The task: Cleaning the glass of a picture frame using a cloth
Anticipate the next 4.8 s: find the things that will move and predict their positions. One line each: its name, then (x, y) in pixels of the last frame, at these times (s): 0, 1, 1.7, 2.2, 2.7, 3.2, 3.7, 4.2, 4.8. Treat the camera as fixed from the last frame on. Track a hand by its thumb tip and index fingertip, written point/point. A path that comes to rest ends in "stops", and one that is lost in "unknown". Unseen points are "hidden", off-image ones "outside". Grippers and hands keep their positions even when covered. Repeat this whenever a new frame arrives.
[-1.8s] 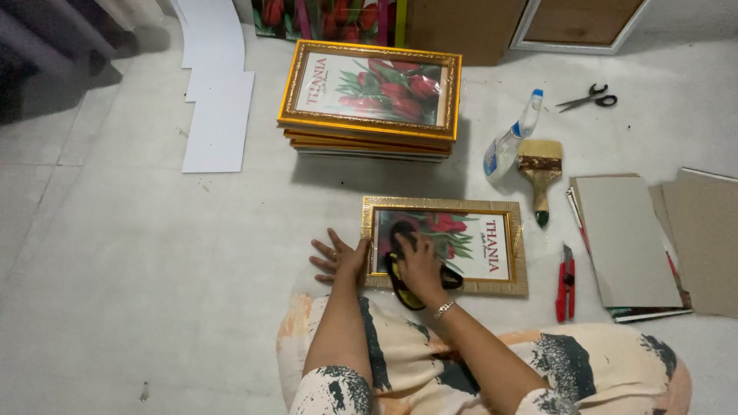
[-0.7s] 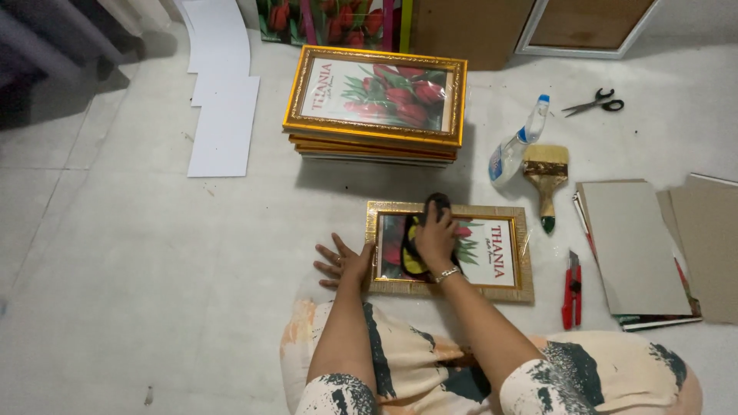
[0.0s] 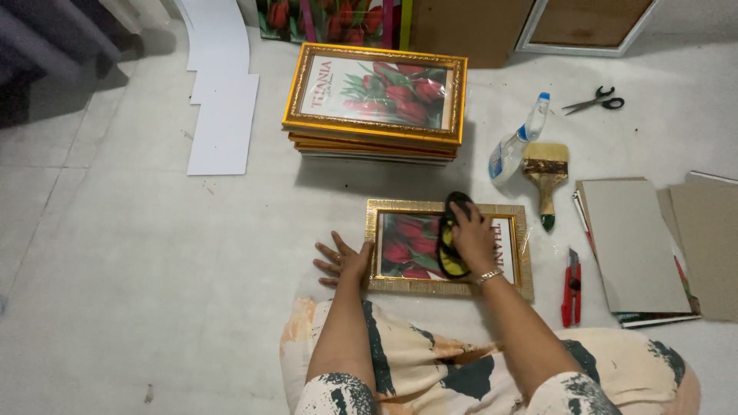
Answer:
black and yellow cloth: (455, 236) (399, 249) (413, 269) (478, 259) (408, 279) (492, 285) (413, 288) (487, 290) (406, 288)
right hand: (456, 228)/(451, 204) (400, 248)/(386, 221) (402, 264)/(402, 237) (476, 256)/(479, 228) (400, 280)/(391, 250) (484, 271)/(481, 254) (402, 288)/(394, 261) (476, 281)/(471, 267) (394, 287)/(387, 263)

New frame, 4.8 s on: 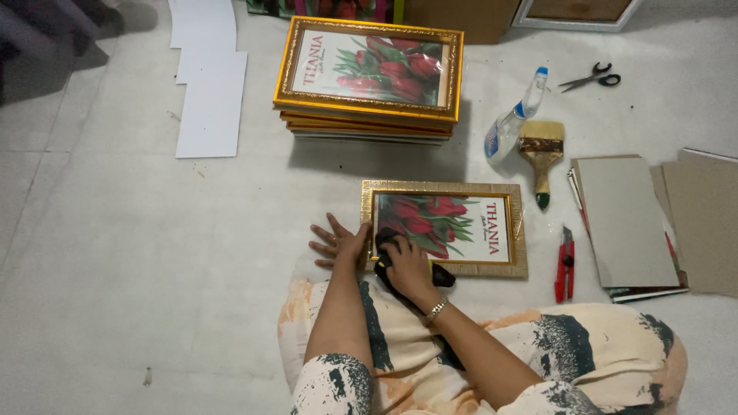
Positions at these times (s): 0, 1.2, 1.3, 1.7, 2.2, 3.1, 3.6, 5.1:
black and yellow cloth: (404, 269) (404, 267) (405, 264) (474, 243) (396, 245) (445, 231) (421, 245) (490, 273)
right hand: (392, 268)/(384, 245) (388, 267)/(379, 247) (395, 259)/(386, 239) (470, 235)/(474, 214) (386, 241)/(378, 217) (440, 223)/(445, 200) (416, 240)/(406, 213) (473, 257)/(467, 253)

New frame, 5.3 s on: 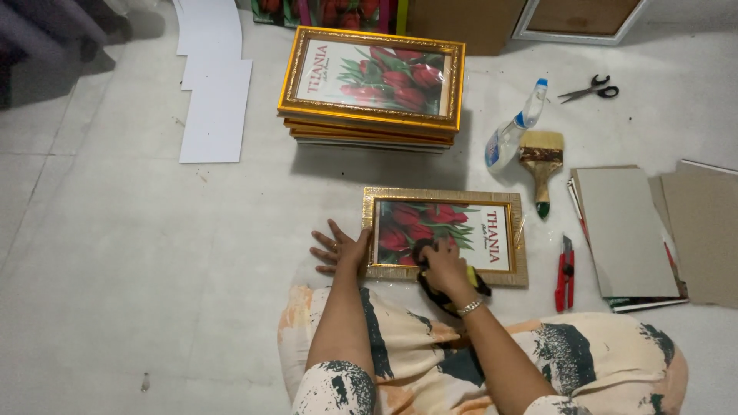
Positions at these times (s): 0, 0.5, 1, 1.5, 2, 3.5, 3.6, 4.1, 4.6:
black and yellow cloth: (446, 279) (430, 274) (503, 277) (397, 266) (466, 244) (423, 238) (402, 246) (470, 236) (423, 260)
right hand: (428, 272)/(425, 255) (415, 274)/(404, 255) (481, 269)/(472, 254) (388, 260)/(378, 239) (462, 235)/(466, 215) (418, 230)/(422, 207) (391, 244)/(387, 217) (468, 230)/(470, 205) (416, 256)/(409, 228)

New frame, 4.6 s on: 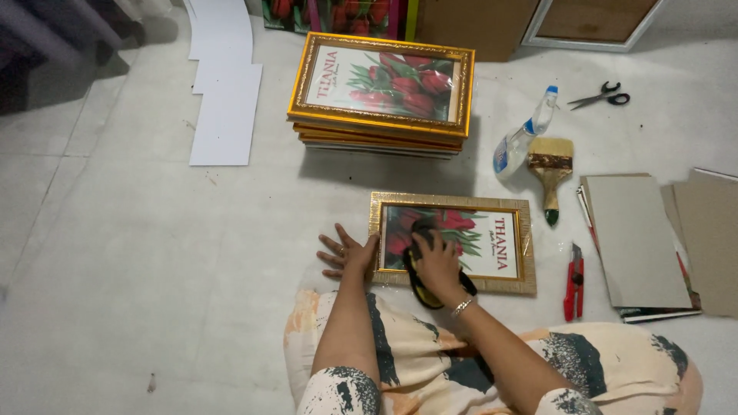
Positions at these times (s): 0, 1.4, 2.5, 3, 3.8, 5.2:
black and yellow cloth: (429, 266) (401, 246) (437, 223) (448, 261) (470, 270) (492, 228)
left hand: (375, 233)/(335, 227) (360, 223)/(337, 229) (386, 235)/(336, 224) (388, 237)/(335, 224) (390, 237)/(335, 221) (393, 240)/(335, 221)
right hand: (421, 262)/(415, 234) (399, 245)/(388, 225) (438, 221)/(431, 195) (450, 258)/(437, 232) (479, 270)/(464, 245) (498, 220)/(494, 196)

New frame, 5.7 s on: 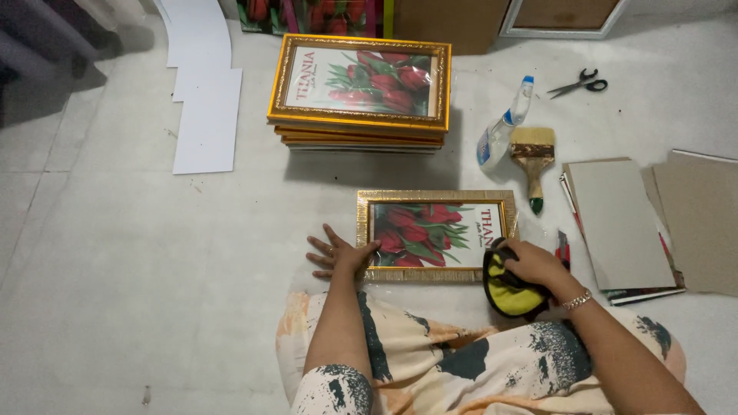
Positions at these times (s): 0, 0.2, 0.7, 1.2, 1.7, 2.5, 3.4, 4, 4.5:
black and yellow cloth: (511, 280) (518, 289) (511, 233) (511, 271) (513, 250) (516, 263) (508, 276) (479, 264) (478, 220)
right hand: (509, 262)/(504, 248) (518, 272)/(519, 257) (511, 220)/(511, 209) (509, 262)/(503, 243) (511, 237)/(512, 224) (519, 251)/(519, 237) (506, 263)/(492, 247) (479, 262)/(471, 243) (481, 214)/(475, 193)

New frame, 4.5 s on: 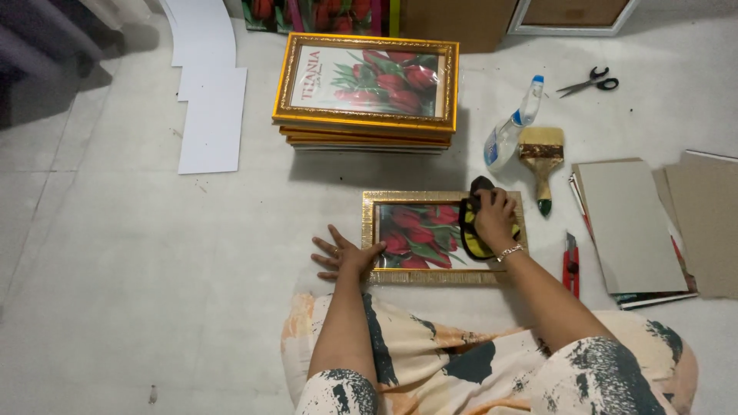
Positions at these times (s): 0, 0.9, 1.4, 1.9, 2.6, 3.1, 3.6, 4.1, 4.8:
black and yellow cloth: (482, 220) (439, 224) (411, 253) (389, 267) (385, 223) (397, 261) (416, 248) (474, 210) (490, 212)
left hand: (386, 243)/(327, 226) (385, 243)/(327, 227) (385, 243)/(329, 227) (354, 224)/(329, 230) (351, 223)/(330, 230) (351, 223)/(330, 229) (381, 233)/(329, 227) (385, 236)/(329, 226) (386, 239)/(329, 225)
right hand: (485, 214)/(479, 193) (438, 221)/(428, 196) (419, 251)/(399, 237) (396, 274)/(381, 255) (382, 217)/(372, 198) (406, 264)/(389, 250) (415, 258)/(407, 241) (478, 211)/(465, 189) (494, 215)/(480, 191)

